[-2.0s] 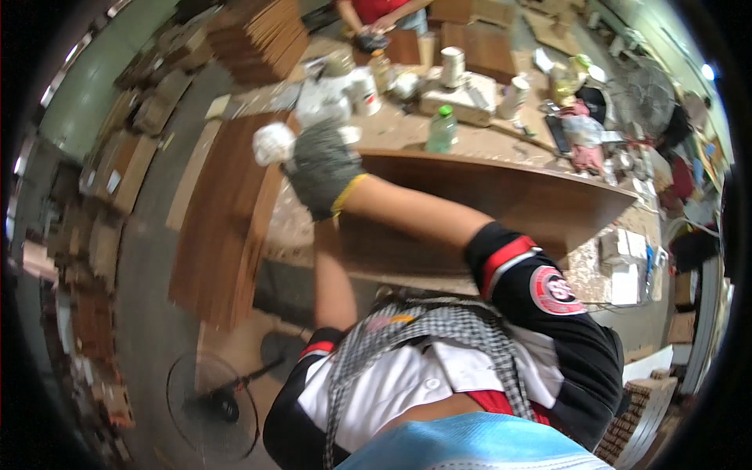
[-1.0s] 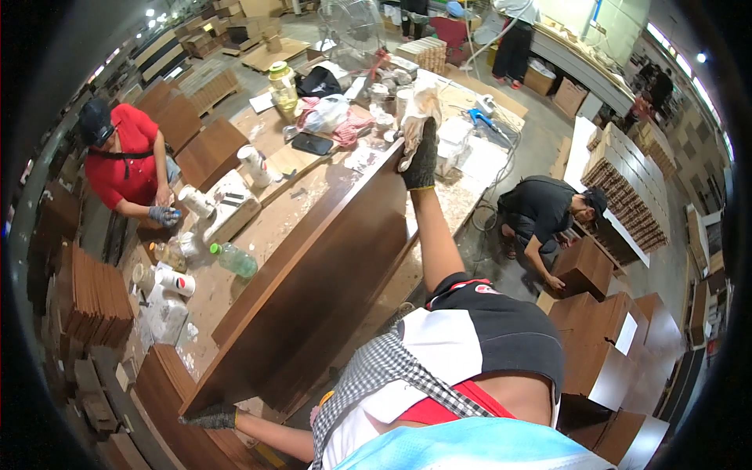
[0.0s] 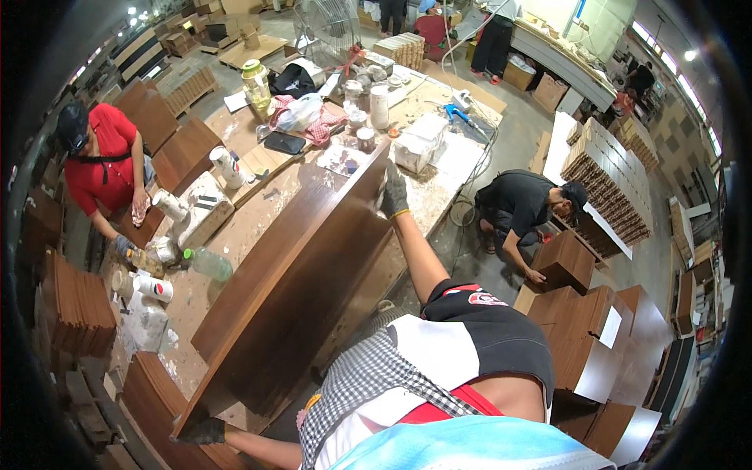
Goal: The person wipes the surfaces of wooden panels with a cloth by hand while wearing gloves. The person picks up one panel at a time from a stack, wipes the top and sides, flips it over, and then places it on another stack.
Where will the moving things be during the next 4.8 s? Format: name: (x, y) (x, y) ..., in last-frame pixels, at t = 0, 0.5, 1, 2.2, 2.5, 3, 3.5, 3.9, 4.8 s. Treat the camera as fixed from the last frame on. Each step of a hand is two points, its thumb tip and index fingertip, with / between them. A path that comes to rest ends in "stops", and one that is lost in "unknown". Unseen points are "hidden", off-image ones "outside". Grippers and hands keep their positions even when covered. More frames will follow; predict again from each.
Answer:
white wiping cloth: (382, 188) (379, 130) (420, 192) (214, 369) (275, 380) (283, 425) (345, 193) (338, 204) (367, 173)
brown wooden panel: (296, 300) (303, 306) (306, 301) (292, 320) (273, 334) (295, 318) (292, 315) (288, 321) (257, 332)
left hand: (179, 424)/(176, 409) (188, 419)/(184, 406) (224, 434)/(218, 421) (253, 413)/(254, 407) (262, 446)/(253, 434) (260, 429)/(265, 416) (237, 389)/(238, 388) (208, 387)/(221, 396) (201, 410)/(199, 406)
right hand: (378, 169)/(384, 160) (392, 142)/(387, 131) (434, 194)/(416, 185) (239, 378)/(227, 365) (286, 372)/(277, 369) (297, 410)/(282, 415) (345, 201)/(360, 194) (347, 212)/(358, 205) (376, 133)/(364, 126)

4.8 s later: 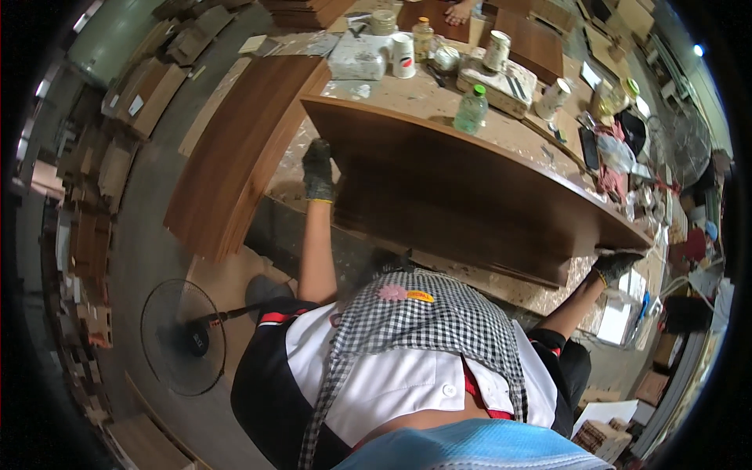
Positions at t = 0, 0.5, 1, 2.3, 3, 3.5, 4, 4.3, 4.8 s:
white wiping cloth: (611, 250) (626, 200) (347, 83) (639, 184) (640, 269) (593, 289) (538, 181) (324, 166) (509, 213)
brown wooden panel: (464, 194) (456, 189) (478, 194) (479, 208) (498, 236) (465, 230) (456, 224) (463, 228) (455, 233)
left hand: (324, 147)/(326, 144) (298, 102)/(307, 104) (332, 106)/(320, 111) (313, 112)/(313, 107) (308, 176)/(322, 177) (308, 214)/(321, 214) (339, 227)/(335, 218) (342, 221)/(341, 216) (329, 222)/(329, 221)
right hand: (645, 250)/(643, 234) (629, 205)/(638, 207) (319, 108)/(327, 101) (646, 213)/(654, 209) (642, 280)/(642, 267) (600, 295)/(597, 282) (517, 186)/(527, 193) (354, 173)/(355, 167) (512, 247)/(519, 238)

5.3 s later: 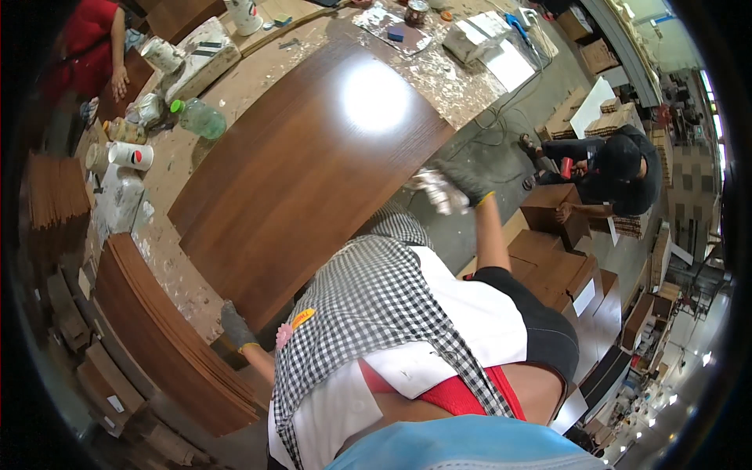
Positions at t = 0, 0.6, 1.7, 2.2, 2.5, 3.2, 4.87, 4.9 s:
white wiping cloth: (437, 190) (413, 208) (170, 279) (231, 301) (185, 306) (195, 219) (197, 66) (182, 62)
brown wooden panel: (311, 188) (289, 204) (168, 343) (168, 335) (167, 336) stops
left hand: (225, 300)/(225, 298) (210, 339)/(212, 342) (237, 411)/(252, 417) (187, 401)/(184, 409) (147, 362)/(152, 367) (141, 357)/(139, 364) (229, 283)/(220, 283) (228, 280)/(219, 280)
right hand: (442, 164)/(432, 165) (405, 190)/(398, 187) (156, 278)/(152, 284) (214, 316)/(216, 303) (177, 326)/(175, 313) (229, 239)/(222, 233) (227, 69)/(222, 59) (211, 72)/(205, 63)

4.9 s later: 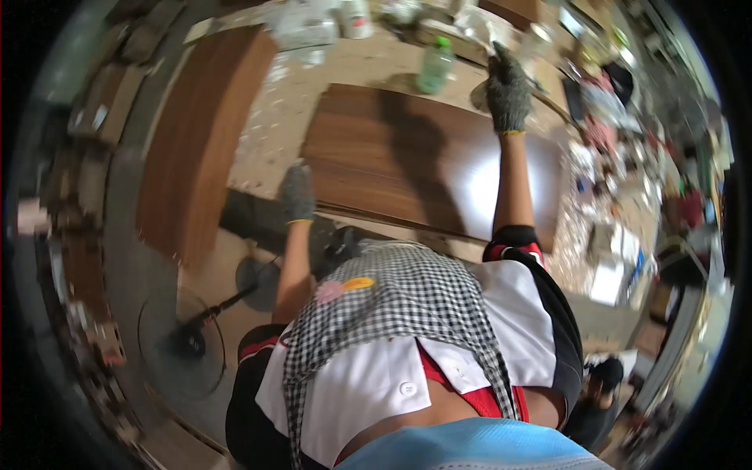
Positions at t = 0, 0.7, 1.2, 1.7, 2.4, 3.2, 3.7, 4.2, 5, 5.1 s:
white wiping cloth: (484, 29) (437, 39) (486, 92) (444, 40) (316, 113) (308, 115) (325, 77) (348, 65) (391, 73) (432, 90)
green plastic bottle: (435, 66) (428, 75) (476, 51) (429, 77) (453, 74) stops
left hand: (303, 175)/(296, 166) (310, 169)/(308, 163) (308, 169)/(301, 165) (315, 195)/(294, 208) (336, 201)/(315, 209) (336, 193)/(316, 202) (323, 174)/(314, 166) (329, 173)/(320, 164) (317, 180)/(311, 172) (318, 181)/(311, 172)
right hand: (492, 62)/(493, 51) (434, 48)/(444, 33) (490, 65)/(482, 71) (440, 51)/(452, 38) (326, 142)/(315, 123) (332, 135)/(322, 123) (336, 102)/(332, 85) (356, 85)/(354, 73) (397, 101)/(401, 86) (430, 111)/(437, 94)

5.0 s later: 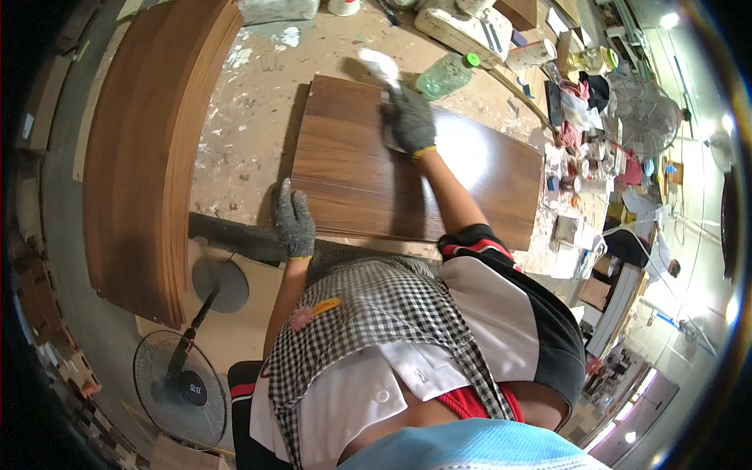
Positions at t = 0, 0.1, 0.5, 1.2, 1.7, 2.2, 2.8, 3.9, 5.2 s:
white wiping cloth: (382, 70) (424, 93) (322, 63) (467, 111) (541, 149) (539, 153) (447, 50) (530, 51) (522, 135)
green plastic bottle: (447, 76) (447, 76) (447, 76) (447, 76) (447, 76) (447, 76) (436, 82) (481, 90) (487, 83)
left hand: (299, 194)/(288, 181) (300, 194)/(288, 181) (296, 193)/(284, 181) (285, 184)/(275, 174) (266, 188)/(258, 179) (264, 185)/(258, 177) (276, 183)/(271, 173) (273, 177)/(254, 168) (290, 154)/(265, 155)
right hand: (386, 104)/(391, 86) (421, 116)/(428, 97) (324, 88)/(325, 73) (445, 129)/(445, 130) (523, 149)/(526, 146) (532, 151)/(534, 155) (440, 55)/(445, 50) (500, 67)/(507, 62) (496, 141)/(505, 139)

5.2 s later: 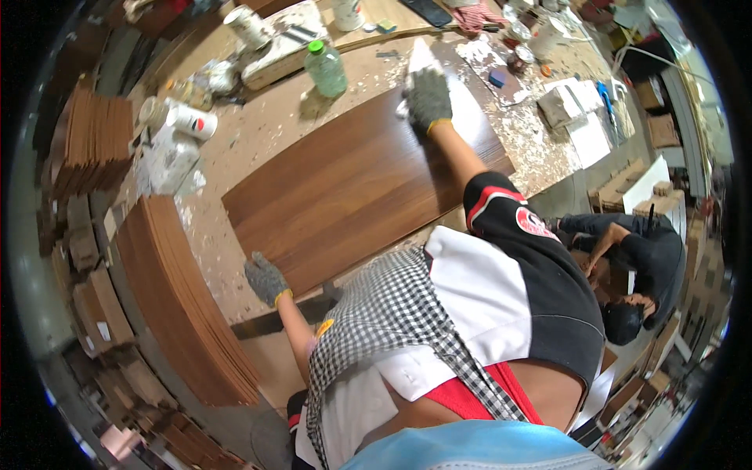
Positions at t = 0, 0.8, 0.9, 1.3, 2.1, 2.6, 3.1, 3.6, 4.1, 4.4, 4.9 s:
white wiping cloth: (421, 65) (247, 197) (250, 208) (370, 105) (333, 175) (332, 173) (332, 173) (331, 173) (263, 267) (267, 278) (266, 277)
small scraper blade: hidden hidden hidden hidden hidden (448, 77) (446, 75) (410, 103) (357, 120) (353, 127) (358, 119)
left hand: (255, 256)/(247, 265) (270, 282)/(266, 276) (270, 284)/(266, 278) (278, 281)/(268, 274) (350, 195)/(334, 180) (362, 196)/(347, 175) (361, 195)/(347, 175) (368, 196)/(348, 175) (288, 259)/(272, 258) (282, 270)/(266, 272) (284, 267)/(267, 272)
right hand: (403, 95)/(412, 82) (272, 214)/(263, 200) (276, 221)/(268, 208) (371, 141)/(375, 134) (570, 99)/(576, 102) (444, 91)/(450, 79) (443, 90)/(446, 81) (412, 107)/(410, 96) (362, 135)/(358, 123) (358, 138)/(353, 127) (356, 133)/(355, 121)

